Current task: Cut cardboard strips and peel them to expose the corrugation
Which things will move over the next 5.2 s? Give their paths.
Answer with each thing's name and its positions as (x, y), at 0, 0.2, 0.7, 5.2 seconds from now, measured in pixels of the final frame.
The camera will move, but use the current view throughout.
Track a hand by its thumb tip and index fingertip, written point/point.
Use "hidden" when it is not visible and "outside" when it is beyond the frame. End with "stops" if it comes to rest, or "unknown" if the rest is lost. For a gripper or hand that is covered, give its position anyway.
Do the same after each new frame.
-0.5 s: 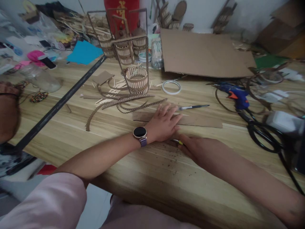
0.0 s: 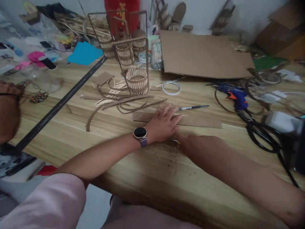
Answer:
cardboard piece with a wavy edge: (167, 141) (167, 141) (166, 142) (182, 144)
right hand: (186, 143)/(178, 138) (189, 143)/(180, 140) (192, 147)/(181, 143) unknown

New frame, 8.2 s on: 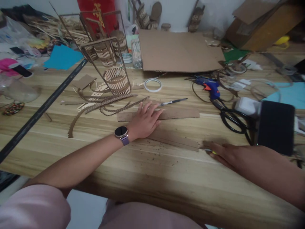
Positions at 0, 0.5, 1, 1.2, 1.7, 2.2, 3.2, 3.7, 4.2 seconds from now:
yellow and black utility knife: hidden (185, 142) (178, 139) (175, 138) (168, 137) (166, 136) (173, 140) (189, 141) (209, 143)
cardboard piece with a wavy edge: (166, 137) (161, 136) (163, 135) (162, 137) (159, 136) (159, 137) (163, 137) (164, 136) (166, 136)
left hand: (159, 121)/(162, 111) (158, 118)/(161, 108) (158, 114)/(162, 104) (166, 118)/(170, 107) (166, 119)/(170, 109) stops

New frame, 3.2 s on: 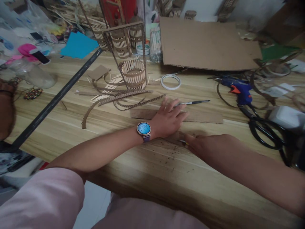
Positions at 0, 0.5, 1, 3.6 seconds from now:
yellow and black utility knife: (187, 144) (206, 148) (232, 154) hidden
cardboard piece with a wavy edge: (175, 139) (177, 139) (180, 139) (182, 140)

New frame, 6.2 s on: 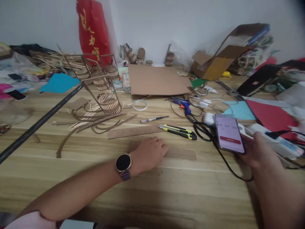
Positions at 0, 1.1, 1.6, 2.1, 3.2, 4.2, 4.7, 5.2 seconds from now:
yellow and black utility knife: (179, 132) (179, 132) (179, 132) hidden (169, 152) (154, 152) (163, 156) (169, 156)
cardboard piece with a wavy edge: (173, 152) (148, 152) (150, 151) (149, 150) hidden (145, 155) stops
left hand: (162, 157)/(163, 153) (139, 153)/(142, 146) (141, 156)/(143, 147) (143, 155)/(143, 146) unknown

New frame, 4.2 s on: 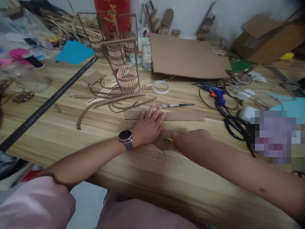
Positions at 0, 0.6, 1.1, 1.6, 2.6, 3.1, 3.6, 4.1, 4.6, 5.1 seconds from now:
yellow and black utility knife: (173, 141) (183, 146) (190, 148) (198, 151) (180, 145) (191, 144) (203, 144) (216, 143) stops
cardboard piece with a wavy edge: (161, 141) (161, 141) (162, 140) (162, 141) (160, 141) (160, 141) (161, 141) (158, 138) (160, 146) (159, 150)
right hand: (184, 141)/(176, 143) (196, 148)/(185, 150) unknown

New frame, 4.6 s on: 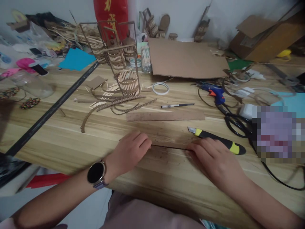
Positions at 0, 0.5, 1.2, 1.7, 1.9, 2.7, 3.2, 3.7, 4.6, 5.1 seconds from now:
yellow and black utility knife: (217, 141) (217, 141) (217, 141) (217, 141) (217, 141) (225, 140) (213, 136) (208, 140) (209, 140) (213, 144)
left hand: (149, 144)/(145, 149) (147, 152)/(145, 155) (151, 150)/(147, 153) (149, 144)/(155, 149) (148, 146)/(158, 150) stops
right hand: (189, 151)/(188, 152) (188, 159)/(182, 157) (185, 157)/(183, 157) (185, 145)/(182, 153) (187, 147)/(182, 149) (231, 143)/(219, 142) (219, 143)/(211, 145) (210, 147)/(201, 146) (217, 149)/(206, 153) (217, 144)/(209, 152)

